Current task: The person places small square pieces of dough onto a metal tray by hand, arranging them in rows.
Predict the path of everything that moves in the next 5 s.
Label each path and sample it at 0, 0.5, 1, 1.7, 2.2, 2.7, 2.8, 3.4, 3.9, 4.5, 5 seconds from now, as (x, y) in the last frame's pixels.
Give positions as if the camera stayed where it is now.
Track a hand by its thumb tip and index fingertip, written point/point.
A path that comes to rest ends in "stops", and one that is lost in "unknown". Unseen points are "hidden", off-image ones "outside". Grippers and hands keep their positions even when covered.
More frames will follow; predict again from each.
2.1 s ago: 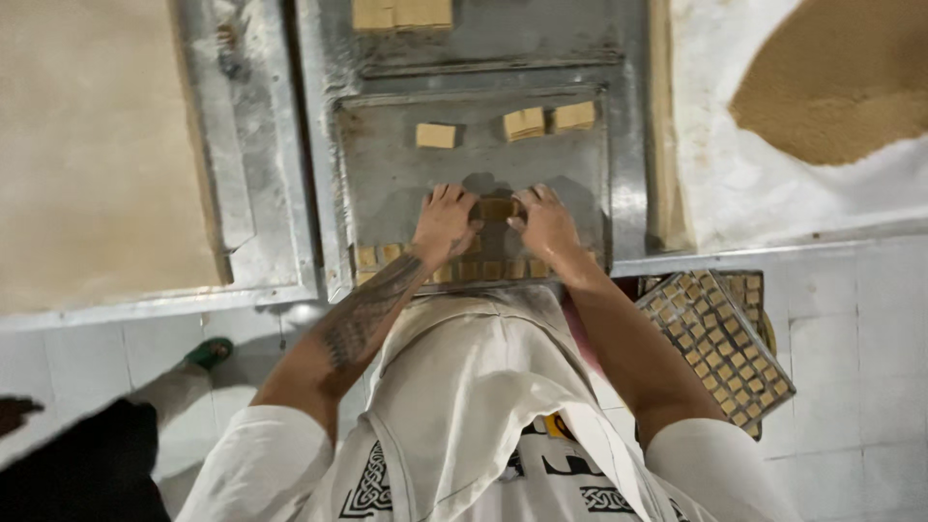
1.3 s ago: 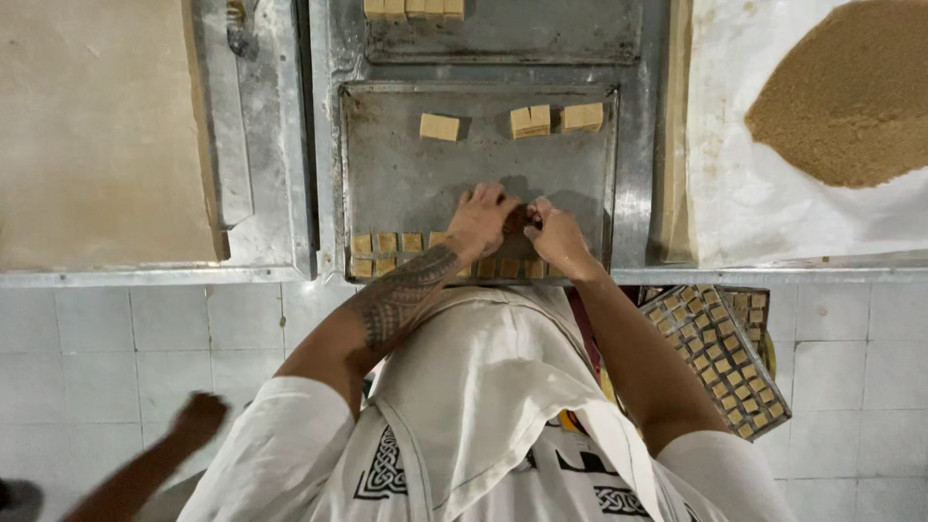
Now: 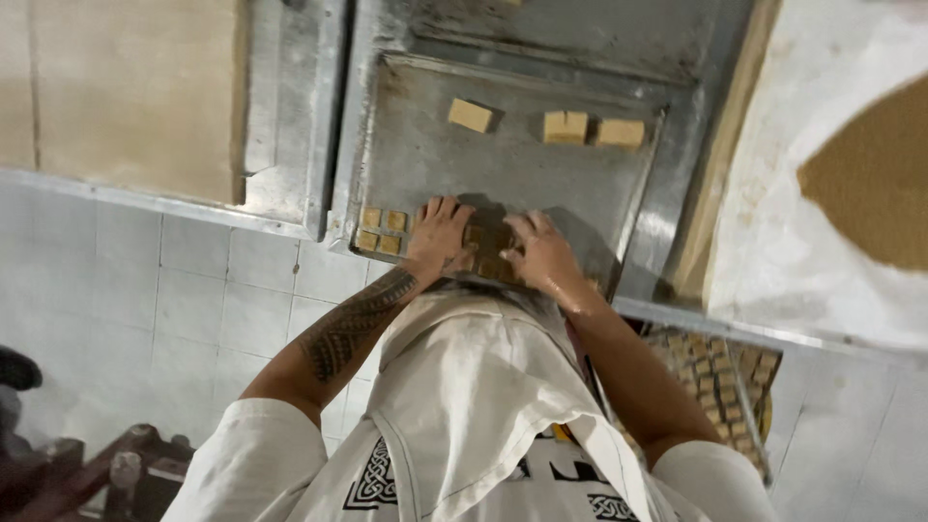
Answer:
stack of dough squares: (470, 115) (478, 115) (502, 152) (524, 167) stops
small dough square: hidden hidden hidden hidden hidden hidden hidden hidden hidden (472, 173) (442, 175)
small dough square: hidden hidden hidden hidden hidden hidden hidden hidden hidden (647, 238) (630, 252)
small dough square: hidden hidden hidden (578, 197) hidden hidden hidden hidden hidden (604, 255) (604, 255)
left hand: (476, 246)/(472, 208) (465, 118)/(474, 65) (480, 164)/(496, 136) (531, 188)/(523, 182) (558, 255)/(569, 224) (571, 262)/(576, 234) (568, 246)/(572, 220) (498, 191)/(507, 154) (505, 176)/(520, 162) (465, 163)/(468, 169) (432, 169)/(435, 169)
right hand: (507, 255)/(511, 222) (499, 136)/(512, 92) (510, 174)/(520, 139) (580, 198)/(592, 190) (598, 264)/(607, 235) (599, 275)/(611, 254) (600, 265)/(607, 244) (533, 179)/(548, 157) (538, 192)/(548, 169) (650, 243)/(653, 241) (622, 266)/(627, 238)

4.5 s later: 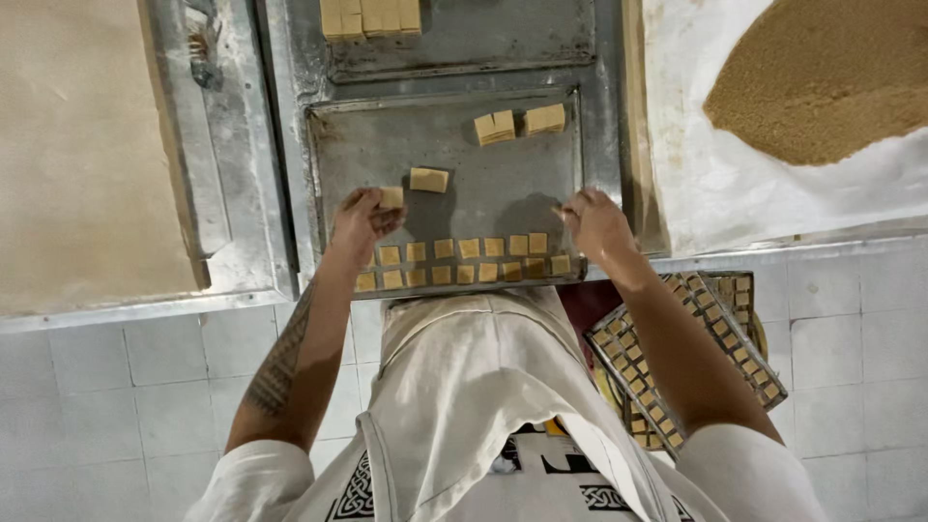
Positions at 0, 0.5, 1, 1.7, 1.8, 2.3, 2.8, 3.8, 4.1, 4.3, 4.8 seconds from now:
small dough square: (390, 197) (362, 206) (357, 215) (351, 226) (352, 223) (338, 228) stops
small dough square: (560, 212) (543, 227) (531, 232) (514, 238) stops
small dough square: hidden hidden hidden hidden hidden hidden (426, 171) (368, 220) stops
left hand: (376, 191)/(382, 194) (347, 203)/(350, 202) (346, 224)/(345, 217) (354, 243)/(349, 212) (352, 243)/(346, 206) (422, 183)/(430, 164) (415, 173)/(411, 169) (399, 222)/(396, 187) (424, 182)/(437, 161) (422, 180)/(430, 168) (407, 174)/(402, 175)
right hand: (567, 216)/(571, 213) (548, 243)/(545, 216) (475, 222)/(477, 203) (464, 215)/(466, 200) (468, 209)/(472, 191) (446, 196)/(448, 170) (457, 171)/(458, 164) (451, 199)/(456, 177) (460, 188)/(464, 167) (451, 185)/(451, 170) (454, 170)/(458, 167)

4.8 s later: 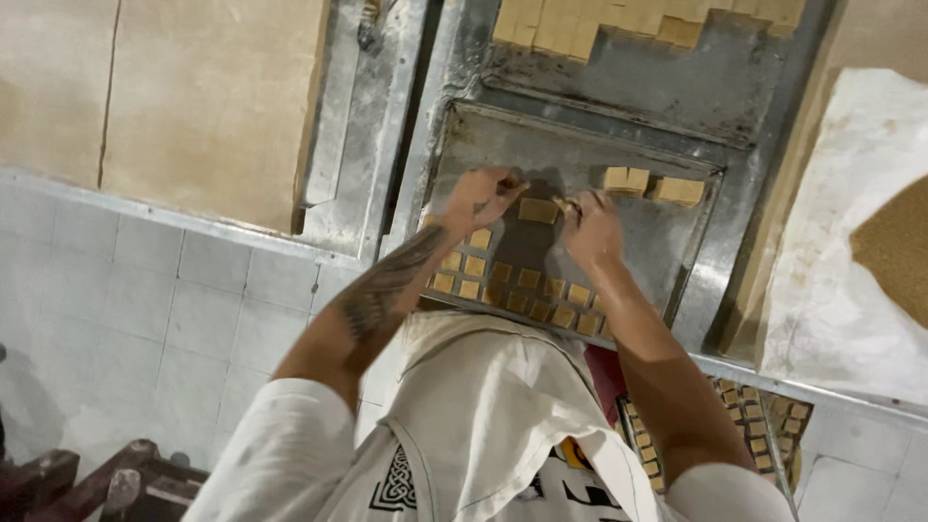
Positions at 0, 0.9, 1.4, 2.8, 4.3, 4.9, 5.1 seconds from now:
small dough square: (518, 188) (514, 214) (512, 229) stops
small dough square: (564, 204) (528, 257) (535, 239) stops
small dough square: hidden hidden hidden (586, 269) hidden hidden (548, 244)
small dough square: hidden hidden hidden hidden (595, 260) (573, 249) (573, 249)
small dough square: hidden hidden hidden hidden (615, 267) (599, 260) (594, 257)
left hand: (520, 196)/(513, 194) (502, 254)/(511, 224) (519, 211)/(529, 199) (546, 257)/(556, 224) (578, 271)/(594, 242) (543, 253)/(552, 221) (545, 222)/(555, 190)
right hand: (569, 208)/(573, 206) (536, 257)/(550, 227) (556, 217)/(554, 204) (582, 279)/(598, 247) (612, 282)/(626, 252) (581, 259)/(594, 227) (622, 216)/(637, 191)

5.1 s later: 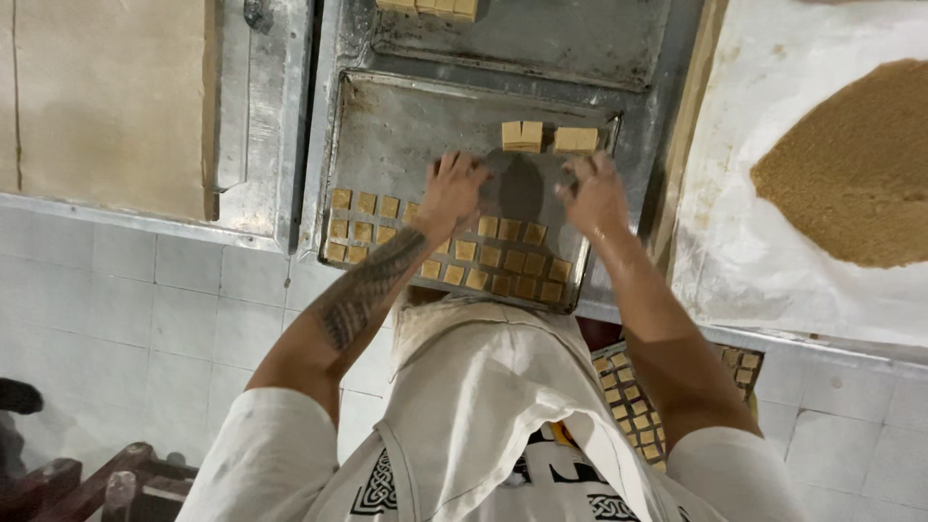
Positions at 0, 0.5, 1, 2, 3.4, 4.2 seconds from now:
small dough square: hidden hidden (508, 209) (579, 219) stops
left hand: (481, 208)/(486, 174) (498, 131)/(507, 118) (511, 211)/(501, 210) (499, 204)/(498, 190) (513, 248)/(515, 219) (565, 137)/(573, 125)
right hand: (555, 192)/(568, 165) (541, 143)/(538, 123) (562, 258)/(567, 238) (572, 227)/(578, 206) (556, 259)/(568, 230) (608, 146)/(601, 120)

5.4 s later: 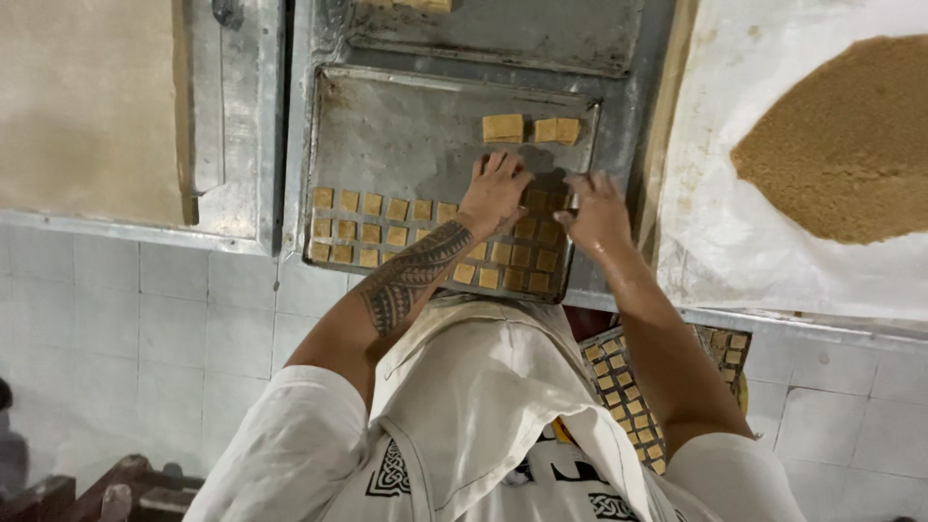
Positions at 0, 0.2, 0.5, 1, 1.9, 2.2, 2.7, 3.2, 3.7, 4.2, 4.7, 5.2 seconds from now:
left hand: (521, 212)/(528, 179) (514, 210)/(521, 174) (505, 207)/(513, 178) (498, 146)/(510, 117) (506, 139)/(510, 127) (514, 127)/(510, 123) (519, 125)/(509, 134) (509, 135)/(521, 139) (486, 166)/(481, 164) (473, 206)/(482, 181) (478, 210)/(485, 179) (506, 142)/(508, 121)
right hand: (557, 219)/(572, 180) (558, 216)/(565, 184) (540, 217)/(543, 185) (542, 147)/(532, 119) (544, 134)/(545, 126) (553, 125)/(558, 116) (548, 132)/(556, 128) (543, 137)/(547, 133) (527, 184)/(530, 180) (508, 212)/(512, 180) (510, 216)/(522, 181) (541, 131)/(527, 117)

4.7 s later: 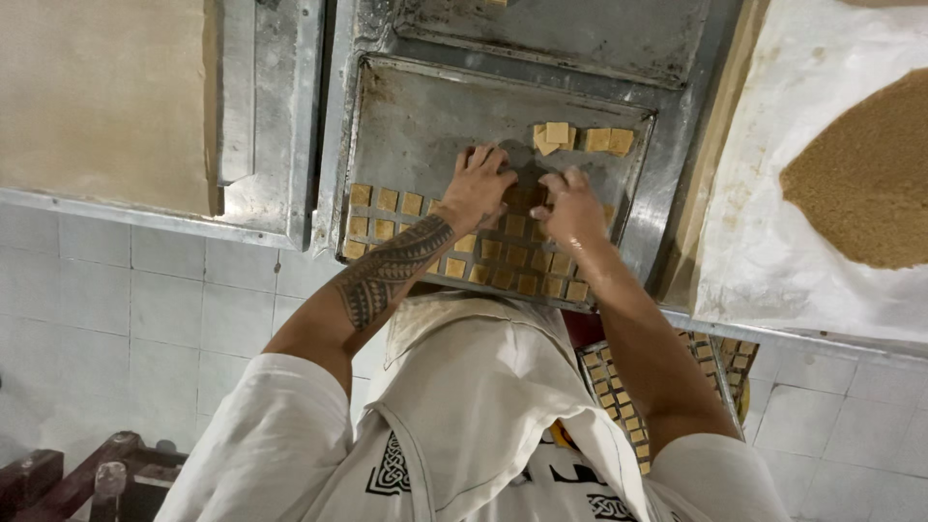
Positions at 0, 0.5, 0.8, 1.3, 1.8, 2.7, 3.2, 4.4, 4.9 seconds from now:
left hand: (501, 210)/(510, 180) (534, 142)/(538, 122) (511, 141)/(505, 130) (458, 180)/(461, 151) (459, 195)/(474, 170) (524, 135)/(534, 117) (521, 136)/(521, 124) (410, 169)/(413, 141) unknown
right hand: (533, 218)/(547, 183) (571, 135)/(558, 119) (555, 126)/(555, 119) (502, 181)/(504, 165) (508, 201)/(513, 174) (564, 153)/(559, 132) (565, 133)/(565, 127) (500, 189)/(511, 166) (582, 206)/(593, 193)

